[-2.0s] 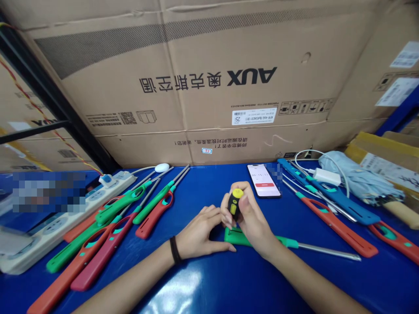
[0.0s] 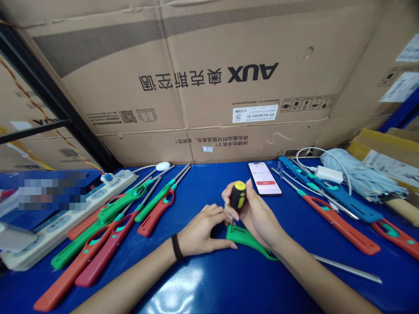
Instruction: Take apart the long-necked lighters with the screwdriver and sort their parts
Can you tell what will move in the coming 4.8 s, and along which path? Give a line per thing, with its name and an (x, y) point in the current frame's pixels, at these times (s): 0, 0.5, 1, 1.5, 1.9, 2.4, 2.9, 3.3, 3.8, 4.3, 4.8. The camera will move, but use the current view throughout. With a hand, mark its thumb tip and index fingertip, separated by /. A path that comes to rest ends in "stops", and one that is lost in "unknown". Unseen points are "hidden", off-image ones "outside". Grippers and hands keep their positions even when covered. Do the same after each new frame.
right hand: (247, 180)/(230, 195) (251, 178)/(235, 190) (252, 181)/(237, 193) (250, 181)/(232, 201) (249, 183)/(233, 205) (250, 185)/(231, 200) (245, 190)/(233, 195) (247, 186)/(234, 199) (254, 182)/(230, 200) (250, 187)/(231, 194) (247, 184)/(227, 201)

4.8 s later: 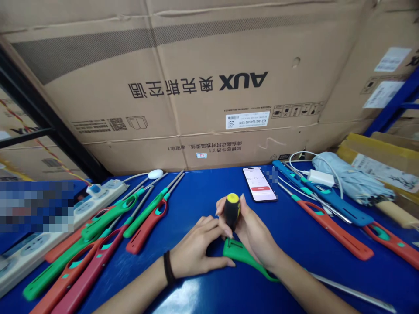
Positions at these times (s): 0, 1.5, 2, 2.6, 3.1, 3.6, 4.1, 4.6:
black and yellow screwdriver: (231, 213) (235, 209) (236, 209) (237, 208) (233, 209) (233, 207) (236, 201) (239, 200)
right hand: (241, 195)/(221, 212) (244, 192)/(225, 199) (247, 189)/(226, 198) (249, 189)/(227, 201) (239, 196)/(225, 202) (242, 190)/(222, 202) (245, 186)/(235, 193) (246, 184)/(237, 191)

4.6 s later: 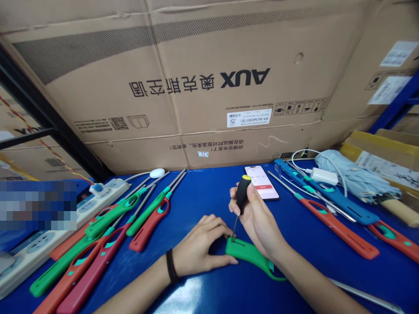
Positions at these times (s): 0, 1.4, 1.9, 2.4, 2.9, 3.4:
black and yellow screwdriver: (241, 199) (240, 205) (235, 212) (234, 212) (232, 213) (249, 190)
left hand: (239, 266)/(236, 239) (233, 245)/(231, 246) (229, 240)/(230, 241) (230, 243)/(230, 242) (221, 231)/(221, 233) (236, 246)/(240, 244)
right hand: (248, 182)/(239, 189) (244, 185)/(236, 192) (235, 188)/(229, 199) (233, 188)/(228, 199) (229, 190)/(229, 201) (253, 169)/(245, 178)

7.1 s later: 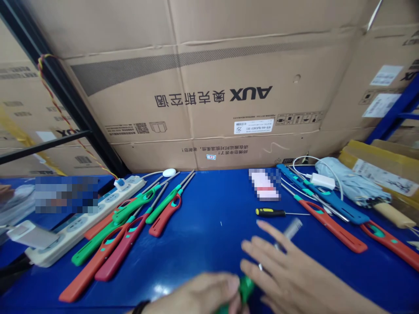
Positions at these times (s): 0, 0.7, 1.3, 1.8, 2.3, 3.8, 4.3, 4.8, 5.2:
green long-necked lighter: (246, 288) (220, 223) (220, 212) (229, 208) (218, 217) (217, 211) (219, 208) (215, 212) (216, 210)
left hand: (240, 259)/(244, 299) (224, 209)/(223, 218) (221, 225)/(220, 228) (226, 213)/(227, 217) (216, 197)/(215, 207) (215, 209)/(219, 205) (219, 210)/(223, 204) (208, 212)/(208, 209) (208, 210)/(209, 209)
right hand: (258, 275)/(243, 268) (221, 206)/(223, 214) (220, 214)/(222, 223) (223, 207)/(228, 224) (231, 210)/(236, 219) (223, 217)/(221, 208) (224, 208)/(223, 205) (224, 212)/(223, 213) (225, 210)/(225, 212)

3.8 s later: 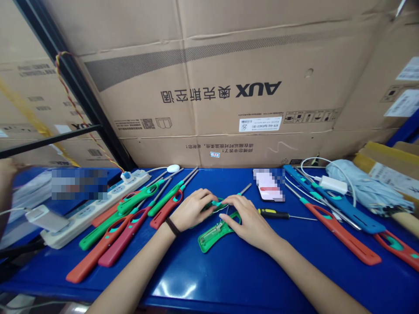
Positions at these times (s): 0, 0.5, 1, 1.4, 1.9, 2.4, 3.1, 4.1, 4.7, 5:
left hand: (216, 207)/(220, 203) (219, 209)/(224, 202) (209, 210)/(209, 207) (209, 208)/(210, 207) (209, 204)/(211, 204) (216, 205)/(215, 206) (217, 206)/(215, 207) (214, 204)/(212, 205) (213, 233)/(213, 227) (211, 230)/(212, 228)
right hand: (223, 216)/(221, 206) (225, 207)/(224, 204) (225, 210)/(223, 212) (226, 209)/(225, 211) (227, 207)/(227, 210) (228, 206)/(229, 209) (228, 206)/(229, 209) (231, 202)/(226, 199) (227, 218)/(224, 217) (227, 216)/(226, 218)

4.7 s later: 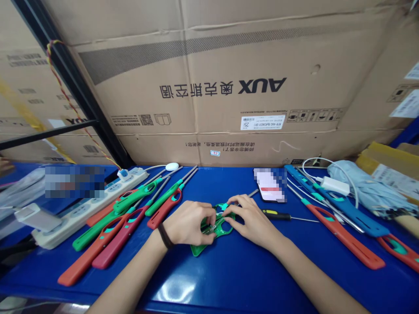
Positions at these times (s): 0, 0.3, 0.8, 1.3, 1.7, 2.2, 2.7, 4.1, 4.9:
green long-necked lighter: (221, 210) (219, 211) (219, 207) (219, 210) (219, 208) (217, 209) (215, 209) (217, 203) (214, 203)
green lighter casing half: (213, 235) (212, 234) (210, 234) (209, 236) (209, 236) (209, 236) (209, 236) (218, 231) (214, 244)
left hand: (212, 234)/(212, 228) (211, 231)/(212, 229) (210, 224)/(215, 222) (218, 212)/(224, 211) (218, 212)/(217, 214) (205, 219)/(217, 209) (204, 220)/(212, 211) (216, 221)/(213, 215) (201, 207)/(201, 208)
right hand: (227, 218)/(224, 217) (227, 217)/(226, 218) (221, 223)/(220, 217) (224, 211)/(223, 213) (224, 210)/(222, 214) (226, 209)/(221, 208) (221, 206)/(214, 201) (232, 236)/(224, 237) (234, 242)/(223, 242)

